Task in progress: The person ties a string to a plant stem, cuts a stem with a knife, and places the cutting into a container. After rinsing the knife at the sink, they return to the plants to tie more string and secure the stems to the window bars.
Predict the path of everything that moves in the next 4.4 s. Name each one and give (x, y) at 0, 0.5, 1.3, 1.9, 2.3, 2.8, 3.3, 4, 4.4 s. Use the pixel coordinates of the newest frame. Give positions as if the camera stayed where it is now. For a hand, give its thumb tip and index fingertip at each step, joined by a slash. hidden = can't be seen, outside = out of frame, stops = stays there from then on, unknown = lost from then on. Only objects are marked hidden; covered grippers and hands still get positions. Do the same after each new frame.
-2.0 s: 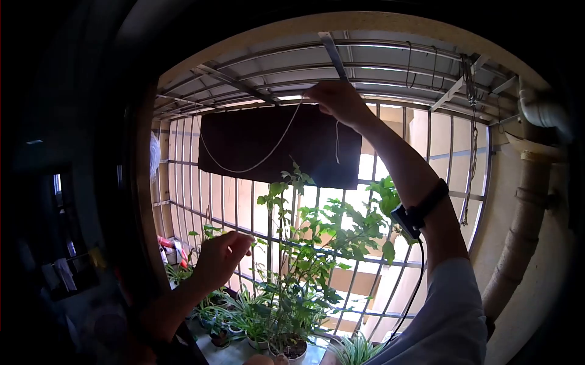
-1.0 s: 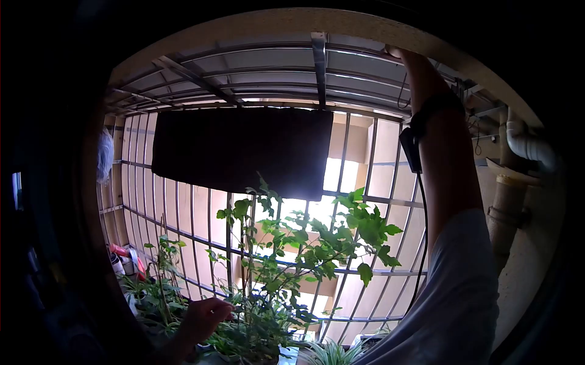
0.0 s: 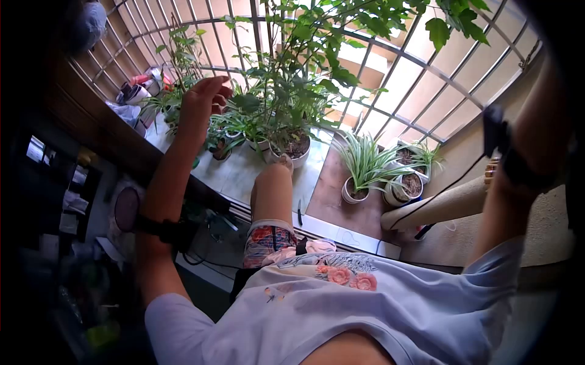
tall leafy potted plant: (297, 59) (297, 59) (297, 59) (297, 59) (297, 59) (297, 59) (297, 59) (313, 66) (318, 67)
left hand: (213, 80)/(222, 82) (240, 182)/(242, 183) (262, 50)/(260, 53) (267, 45)/(264, 46) (270, 39)/(271, 38) (265, 38)/(267, 42) (255, 38)/(259, 40) (269, 44)/(272, 44) (284, 50)/(278, 45)

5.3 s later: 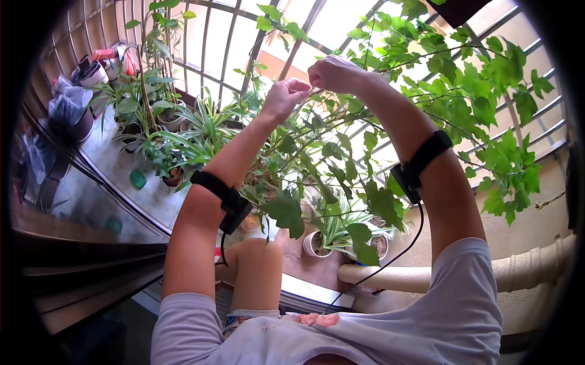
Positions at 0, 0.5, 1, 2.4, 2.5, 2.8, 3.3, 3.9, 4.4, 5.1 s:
tall leafy potted plant: (334, 123) (332, 123) (333, 120) (333, 118) (333, 117) (334, 117) (335, 117) (334, 113) (331, 113) (326, 107)
left hand: (309, 93)/(307, 88) (306, 93)/(301, 86) (314, 87)/(309, 87) (312, 84)/(306, 84) (310, 84)/(304, 84) (308, 85)/(306, 82) (307, 83)/(306, 84) (290, 74)/(291, 78) (304, 83)/(303, 83) (295, 76)/(293, 76)
right hand: (319, 82)/(316, 83) (310, 88)/(311, 86) (311, 79)/(315, 79) (307, 83)/(315, 81) (309, 81)/(315, 80) (314, 79)/(316, 78) (314, 78)/(319, 78) (308, 51)/(308, 51) (296, 43)/(297, 42) (287, 52)/(286, 48)

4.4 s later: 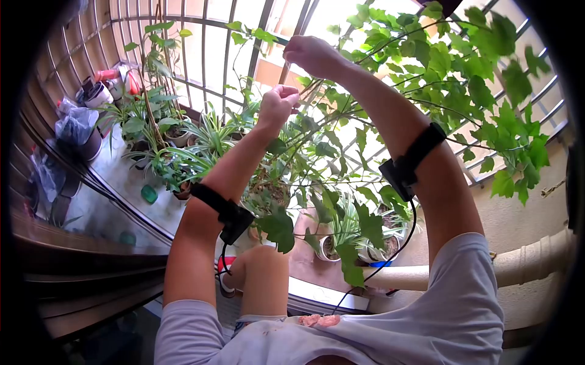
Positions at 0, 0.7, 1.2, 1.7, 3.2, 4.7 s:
tall leafy potted plant: (329, 119) (324, 113) (319, 115) (321, 114) (345, 136) (325, 111)
left hand: (298, 93)/(297, 92) (288, 87)/(288, 87) (289, 89)/(287, 88) (296, 96)/(291, 110) (311, 121)/(309, 116) (284, 116)/(270, 115)
right hand: (285, 56)/(286, 54) (277, 65)/(276, 61) (293, 79)/(294, 81) (299, 73)/(301, 75) (442, 235)/(448, 222) (357, 165)/(359, 157)

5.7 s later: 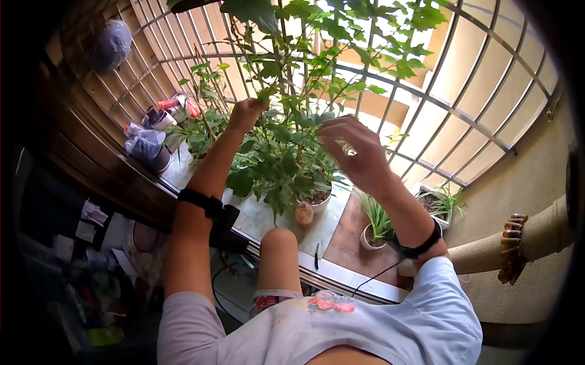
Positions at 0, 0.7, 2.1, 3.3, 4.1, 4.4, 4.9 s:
tall leafy potted plant: (288, 100) (272, 92) (294, 118) (278, 114) (259, 121) (263, 121) (255, 122)
left hand: (266, 103)/(264, 106) (257, 115)/(254, 116) (284, 128)/(284, 124) (235, 124)/(231, 129) (232, 136)/(230, 140) (231, 139)/(228, 142) (232, 141)/(230, 143)
right hand: (328, 137)/(326, 128) (299, 135)/(305, 134) (297, 150)/(297, 146) (353, 190)/(353, 177) (313, 151)/(313, 137) (263, 172)/(256, 164) (249, 155)/(248, 145)

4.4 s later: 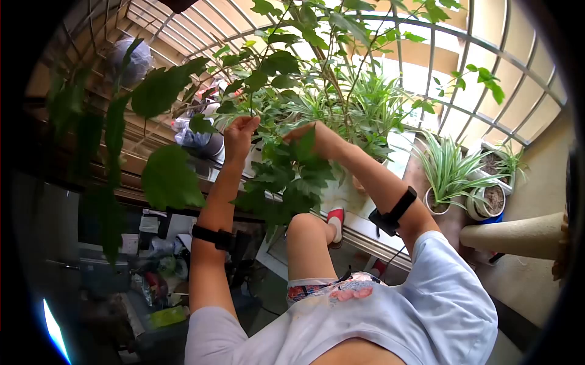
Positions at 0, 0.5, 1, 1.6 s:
right hand: (295, 147)/(287, 139) (280, 130)/(277, 120) (279, 124)/(284, 122) (284, 117)/(291, 117)

